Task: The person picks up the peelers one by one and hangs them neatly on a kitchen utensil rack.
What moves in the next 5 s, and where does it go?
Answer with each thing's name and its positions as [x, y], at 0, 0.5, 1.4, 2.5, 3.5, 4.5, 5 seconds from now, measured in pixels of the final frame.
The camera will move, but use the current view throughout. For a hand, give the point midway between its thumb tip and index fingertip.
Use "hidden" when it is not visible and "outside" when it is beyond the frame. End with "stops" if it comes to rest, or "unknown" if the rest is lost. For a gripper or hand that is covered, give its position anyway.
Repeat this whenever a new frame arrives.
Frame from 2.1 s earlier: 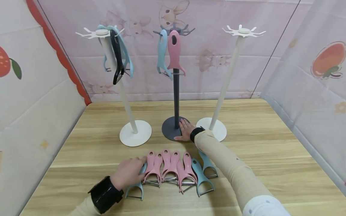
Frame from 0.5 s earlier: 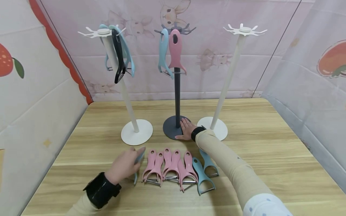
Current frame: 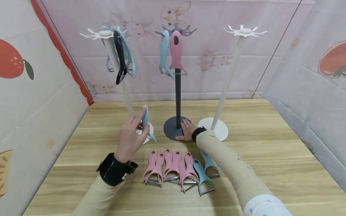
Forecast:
light blue peeler: [146, 123] [148, 84] [154, 50] [159, 52] stops
pink peeler: [151, 166] [151, 166] [151, 166] [151, 166] [151, 166] [150, 163] [152, 128]
left hand: [145, 117] [145, 76] [152, 41] [152, 89] [152, 156] [148, 158] [150, 121]

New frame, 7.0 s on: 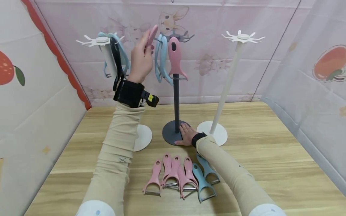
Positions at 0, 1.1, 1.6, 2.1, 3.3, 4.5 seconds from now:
pink peeler: [151, 41] [167, 54] [169, 57] [169, 57] [169, 57] hidden
light blue peeler: [208, 169] [208, 169] [208, 169] [208, 169] [203, 166] [200, 114]
left hand: [148, 38] [157, 51] [153, 69] [161, 112] [172, 135] unknown
right hand: [175, 134] [176, 134] [175, 134] [175, 133] [197, 164] [197, 111]

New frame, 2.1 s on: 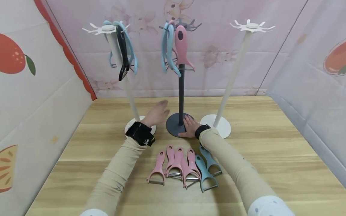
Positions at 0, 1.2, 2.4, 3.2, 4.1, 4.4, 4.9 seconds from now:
light blue peeler: [210, 161] [206, 159] [205, 107] [195, 48] [193, 49] stops
left hand: [166, 105] [175, 128] unknown
right hand: [179, 126] [201, 157] [202, 104] [194, 45] [198, 70] [199, 90] [197, 126]

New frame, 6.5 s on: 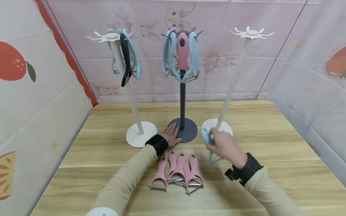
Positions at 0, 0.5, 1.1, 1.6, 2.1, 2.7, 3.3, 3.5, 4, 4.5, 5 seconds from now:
light blue peeler: [209, 143] [209, 97] [207, 50] [199, 51] stops
right hand: [206, 141] [208, 95] [205, 48] [198, 46] [200, 54] [202, 90] [204, 123] [211, 131] [216, 133] [212, 130] [213, 130]

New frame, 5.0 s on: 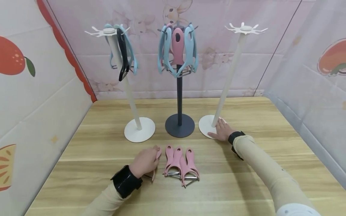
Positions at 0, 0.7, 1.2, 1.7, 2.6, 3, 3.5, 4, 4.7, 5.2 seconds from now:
pink peeler: [156, 162] [196, 102] [218, 67] [238, 49] [241, 53] stops
pink peeler: [170, 160] [170, 160] [170, 160] [170, 160] [170, 160] [170, 160] [170, 160] [170, 161] [176, 132] [206, 96]
left hand: [156, 154] [194, 96] [215, 63] [235, 44] [218, 72] [195, 106] [178, 142] [169, 153] [174, 129] [205, 87]

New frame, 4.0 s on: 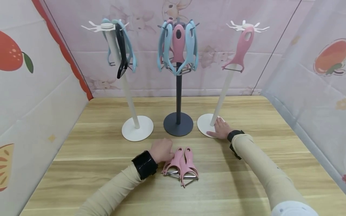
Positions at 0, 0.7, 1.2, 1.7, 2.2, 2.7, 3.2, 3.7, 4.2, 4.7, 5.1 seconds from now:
pink peeler: [169, 161] [175, 131] [206, 95] [223, 56] [232, 46] [229, 49] stops
left hand: [167, 152] [173, 128] [205, 86] [224, 47] [231, 37] [218, 55] [195, 103] [181, 141] [173, 155] [170, 158] [172, 156]

